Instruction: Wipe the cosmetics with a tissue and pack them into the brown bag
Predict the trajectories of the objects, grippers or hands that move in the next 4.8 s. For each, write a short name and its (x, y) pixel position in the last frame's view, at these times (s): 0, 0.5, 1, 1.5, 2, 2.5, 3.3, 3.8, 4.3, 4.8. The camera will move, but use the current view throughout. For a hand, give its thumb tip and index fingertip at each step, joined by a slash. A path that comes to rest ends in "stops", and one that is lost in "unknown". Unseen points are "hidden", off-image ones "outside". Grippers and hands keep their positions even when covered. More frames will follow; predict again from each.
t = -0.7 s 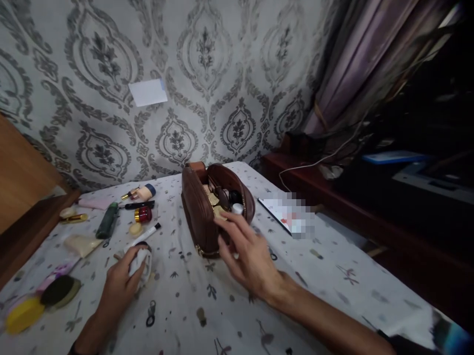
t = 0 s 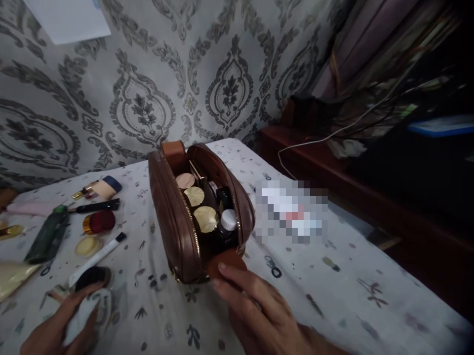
white tissue: (94, 315) (101, 315) (101, 318) (86, 293) hidden hidden outside outside (95, 351) (73, 353)
right hand: (241, 301)/(213, 282) (236, 296)/(214, 284) outside (98, 294)/(96, 291) (106, 290)/(98, 288) (108, 291)/(96, 293) outside/(9, 354) outside outside/(111, 319) outside

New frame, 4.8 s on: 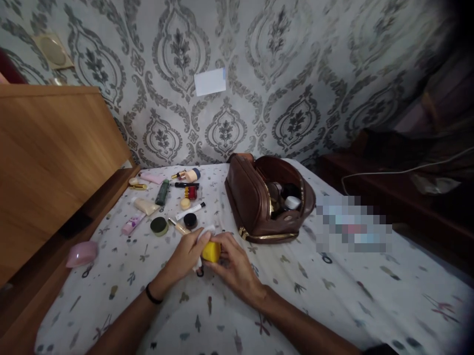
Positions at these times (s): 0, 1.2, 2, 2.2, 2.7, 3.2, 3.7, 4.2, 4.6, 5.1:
white tissue: (205, 237) (198, 252) (208, 238) (211, 241) (206, 246) (207, 246) (196, 241) (205, 244) (203, 249) (222, 257)
jar with yellow lid: (211, 251) (213, 249) (222, 239) (223, 237) (219, 236) (216, 242) (208, 250) (216, 242) (218, 240) (245, 254)
left hand: (211, 230)/(207, 247) (204, 228)/(198, 252) (211, 244)/(219, 225) (212, 247)/(222, 229) (208, 240)/(212, 224) (216, 250)/(215, 226) (203, 231)/(208, 230) (209, 239)/(212, 223) (208, 233)/(212, 224) (233, 241)/(232, 230)
right hand: (205, 261)/(206, 244) (206, 259)/(212, 237) (211, 245)/(217, 240) (215, 244)/(217, 237) (212, 249)/(214, 233) (211, 253)/(211, 238) (206, 260)/(206, 243) (206, 253)/(213, 235) (209, 252)/(215, 234) (237, 264)/(239, 241)

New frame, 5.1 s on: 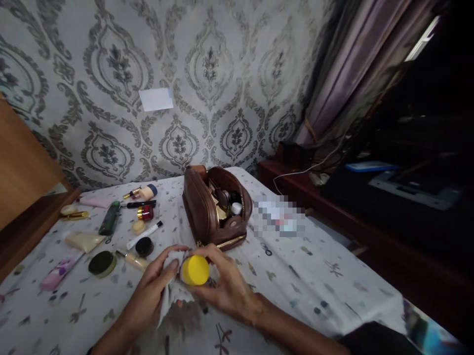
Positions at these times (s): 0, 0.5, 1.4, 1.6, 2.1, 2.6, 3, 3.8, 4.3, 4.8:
white tissue: (173, 281) (224, 245) hidden hidden hidden hidden hidden hidden hidden hidden
jar with yellow lid: (196, 270) (257, 246) (239, 205) (233, 208) (229, 213) (225, 220) hidden hidden hidden (224, 223)
left hand: (182, 260)/(185, 246) (225, 245)/(229, 222) (211, 253)/(228, 236) (215, 255)/(231, 240) (213, 254)/(230, 238) (204, 258)/(229, 237) (203, 259)/(229, 237) (202, 258)/(227, 237) stops
right hand: (188, 284)/(189, 258) (250, 259)/(251, 236) (234, 219)/(230, 204) (231, 223)/(227, 212) (230, 226)/(223, 218) (225, 227)/(219, 217) (226, 225)/(221, 221) (219, 226)/(218, 227) (221, 223)/(225, 228) (228, 223)/(221, 225)

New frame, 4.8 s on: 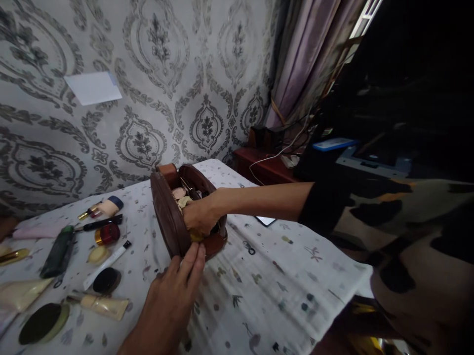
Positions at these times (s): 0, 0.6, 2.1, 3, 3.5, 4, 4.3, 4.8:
white tissue: hidden hidden hidden hidden hidden (106, 279) (106, 293) (166, 295)
small jar with black lid: (107, 281) (107, 281) (107, 281) (107, 281) (107, 281) (111, 283) (119, 280) (177, 281)
left hand: (175, 279)/(202, 249) (175, 277)/(202, 249) (173, 282)/(202, 246) (180, 282)/(203, 250) (94, 274)/(102, 258) (110, 281)/(106, 268) (123, 283)/(119, 265) (162, 296)/(173, 262)
right hand: (204, 231)/(197, 234) (200, 232)/(197, 235) (201, 230)/(193, 233) (200, 226)/(198, 231) (201, 221)/(191, 228) (195, 315)/(175, 333) (165, 323)/(151, 313) (178, 299)/(166, 292)

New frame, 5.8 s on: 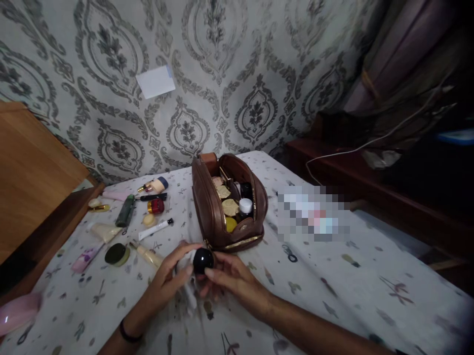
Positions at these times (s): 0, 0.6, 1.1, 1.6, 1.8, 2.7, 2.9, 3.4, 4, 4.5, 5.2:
white tissue: (188, 271) (160, 246) (150, 244) hidden hidden (190, 282) (177, 283) (147, 285) (113, 287) (98, 296) (191, 272)
small jar with black lid: (203, 261) (171, 238) (158, 237) stops
red jar with gold lid: (156, 206) (156, 206) (156, 206) (158, 203) (158, 201) (202, 260) (202, 264) (195, 274) (194, 276) (193, 278) (196, 302)
round pink jar: (17, 314) (17, 314) (17, 314) (17, 314) (17, 314) (17, 314) (17, 314) (23, 304) (138, 258) (129, 273) (130, 275)
left hand: (193, 264)/(201, 246) (173, 244)/(171, 230) (157, 244)/(154, 232) (159, 204)/(149, 208) (158, 206)/(151, 207) (195, 285)/(194, 256) (172, 282)/(172, 253) (28, 298)/(0, 317) (130, 271)/(131, 249) (113, 279)/(107, 260) (195, 271)/(205, 257)
right hand: (203, 271)/(198, 268) (199, 277)/(191, 267) (197, 281)/(190, 279) (196, 279)/(190, 280) (198, 280)/(193, 279) (188, 277)/(190, 257) (189, 283)/(192, 257) (181, 297)/(185, 265) (184, 303)/(186, 266) (182, 307)/(184, 270) (181, 333)/(176, 287)

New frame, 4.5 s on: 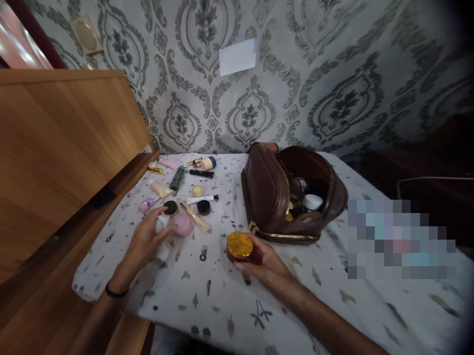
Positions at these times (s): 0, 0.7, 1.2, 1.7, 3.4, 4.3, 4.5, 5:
white tissue: (163, 232) (242, 242) (225, 260) (224, 262) hidden (280, 231) (286, 243) hidden
red jar with gold lid: (240, 248) (244, 267) (240, 253) (244, 255) (245, 255) (305, 254) (306, 253) hidden
left hand: (174, 224)/(169, 209) (249, 241)/(256, 235) (239, 226)/(244, 231) (243, 226)/(237, 236) unknown
right hand: (234, 264)/(232, 239) (231, 281)/(227, 248) (231, 267)/(238, 232) (233, 263)/(236, 233) (241, 274)/(245, 241) (300, 270)/(305, 236) (293, 265)/(291, 235) (277, 269)/(275, 252)

